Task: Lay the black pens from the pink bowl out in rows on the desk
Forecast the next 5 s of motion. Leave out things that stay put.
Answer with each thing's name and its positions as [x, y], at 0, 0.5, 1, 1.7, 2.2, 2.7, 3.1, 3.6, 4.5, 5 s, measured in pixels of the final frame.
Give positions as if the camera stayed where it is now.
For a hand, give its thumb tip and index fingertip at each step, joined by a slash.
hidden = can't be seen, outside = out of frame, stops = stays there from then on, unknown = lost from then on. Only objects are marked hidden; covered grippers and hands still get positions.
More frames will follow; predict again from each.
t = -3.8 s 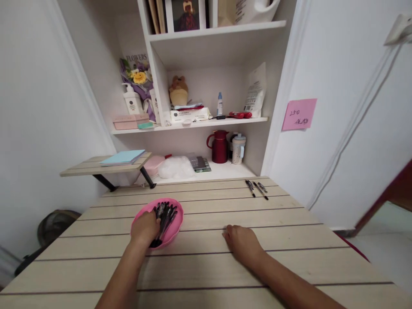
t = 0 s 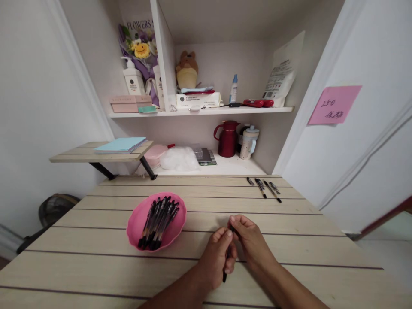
small silver pen tip cone: hidden hidden hidden [231, 220] [235, 217] [253, 208] hidden hidden hidden hidden
right hand: [232, 217]/[232, 227] [231, 219]/[230, 228] [233, 218]/[228, 225] [234, 218]/[228, 223] [241, 214]/[234, 214] [253, 209]/[252, 207] [259, 199]/[259, 201] [257, 187]/[259, 189] [251, 181]/[256, 183] [251, 182]/[257, 184]

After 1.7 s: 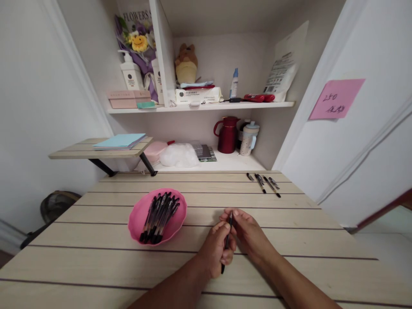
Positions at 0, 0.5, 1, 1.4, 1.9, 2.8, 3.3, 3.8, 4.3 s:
black gel pen: [227, 244] [227, 244] [227, 244] [227, 244] [227, 244] [228, 244] [228, 244] [227, 245] [219, 229]
small silver pen tip cone: [231, 214] [234, 211] [253, 202] hidden hidden hidden hidden hidden hidden
left hand: [229, 222]/[233, 232] [231, 223]/[235, 233] [232, 225]/[235, 233] [231, 224]/[235, 233] [231, 224]/[235, 233] [231, 225]/[236, 234] [231, 225]/[236, 234] [231, 225]/[237, 234] [213, 213]/[218, 217]
right hand: [233, 212]/[228, 217] [240, 208]/[234, 208] [252, 203]/[251, 202] [258, 194]/[258, 196] [257, 182]/[258, 185] [250, 176]/[256, 178] [251, 178]/[256, 180] [251, 178]/[257, 180] [234, 229]/[238, 235]

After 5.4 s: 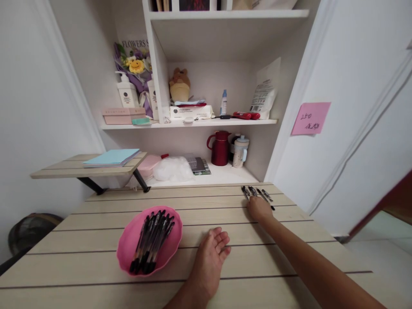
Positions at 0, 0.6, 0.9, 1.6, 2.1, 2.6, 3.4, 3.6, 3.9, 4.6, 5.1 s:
black gel pen: hidden hidden hidden hidden [153, 238] [233, 280] [237, 280] [237, 285] [233, 257] [230, 252] [232, 253]
clear and black pen cap: hidden hidden hidden hidden [159, 222] [238, 255] [249, 241] [252, 240] [250, 231] [240, 197] [237, 189]
small silver pen tip cone: hidden hidden hidden hidden hidden hidden hidden [245, 251] [233, 225] stops
left hand: [210, 232]/[219, 230] [214, 235]/[220, 233] [206, 230]/[205, 221] [146, 239]/[143, 238] [158, 231]/[160, 226] [240, 262]/[237, 269] [242, 271]/[244, 264] [243, 272]/[246, 265] [233, 241]/[237, 242] [230, 235]/[234, 236] [230, 237]/[236, 238]
right hand: [251, 204]/[250, 205] [241, 221]/[242, 226] [222, 258]/[223, 268] [209, 277]/[210, 281] [208, 273]/[211, 284] [235, 237]/[228, 249] [252, 225]/[245, 228] [258, 223]/[249, 225] [247, 226]/[243, 225] [241, 203]/[242, 202] [237, 194]/[240, 193]

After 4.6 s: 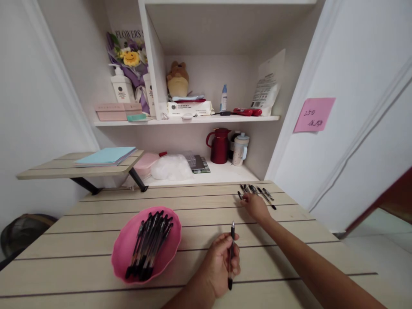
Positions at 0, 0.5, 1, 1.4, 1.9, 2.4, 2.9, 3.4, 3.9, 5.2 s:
black gel pen: [231, 256] [233, 255] [231, 253] [232, 261] [234, 262] [233, 263] [232, 262] [234, 263] [233, 262] [224, 245]
clear and black pen cap: [241, 197] [237, 188] stops
small silver pen tip cone: [233, 224] [235, 226] [232, 222] [233, 224] [234, 227] [236, 231] [235, 229] [245, 214] hidden hidden
left hand: [231, 238]/[235, 238] [232, 240]/[237, 240] [231, 237]/[234, 239] [236, 240]/[235, 242] [237, 241]/[239, 244] [234, 236]/[237, 246] [235, 236]/[237, 245] [236, 239]/[240, 247] [236, 239]/[239, 247] [217, 228]/[220, 231]
right hand: [242, 203]/[243, 201] [238, 192]/[240, 192] [236, 208]/[235, 219] [233, 224]/[235, 234] [235, 226]/[235, 234] [237, 226]/[234, 232] [238, 227]/[234, 230] [248, 217]/[246, 216] [250, 203]/[248, 203] [233, 249]/[240, 259]

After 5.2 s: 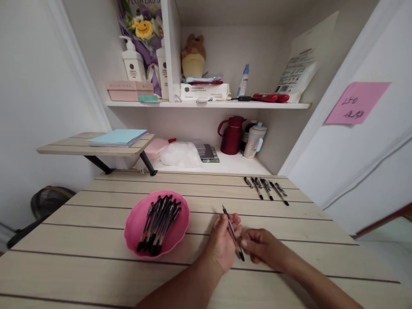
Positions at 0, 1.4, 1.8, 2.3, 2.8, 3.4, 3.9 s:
black gel pen: [234, 233] [248, 186] stops
left hand: [227, 216]/[229, 219] [227, 217]/[233, 214] [227, 216]/[233, 214] [228, 216]/[233, 213] [233, 218]/[233, 216] [155, 218]/[153, 219] [227, 247]/[223, 244]
right hand: [241, 237]/[247, 247] [251, 194]/[253, 194] [250, 194]/[255, 195] [250, 198]/[253, 200] [240, 232]/[240, 229] [209, 255]/[210, 251] [242, 226]/[228, 230]

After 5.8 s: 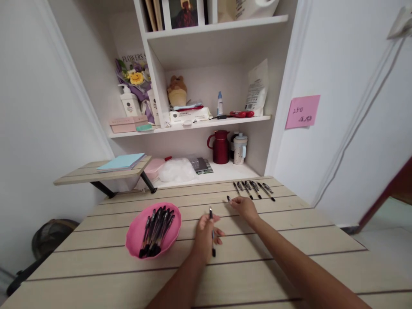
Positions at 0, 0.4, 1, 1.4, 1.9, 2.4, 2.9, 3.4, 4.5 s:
clear and black pen cap: [229, 200] [227, 184] stops
small silver pen tip cone: [210, 209] [217, 211] [215, 207] [215, 210] [216, 213] [217, 216] [217, 214] [217, 211] [231, 199]
left hand: [213, 219]/[213, 218] [218, 221]/[220, 221] [216, 218]/[218, 221] [218, 218]/[218, 225] [220, 219]/[221, 224] stops
right hand: [230, 202]/[232, 208] [230, 186]/[230, 185] [217, 198]/[219, 211] [213, 207]/[218, 217] [217, 208]/[218, 214] [217, 208]/[218, 216] [216, 208]/[218, 217] [218, 207]/[216, 215] [233, 201]/[232, 200]

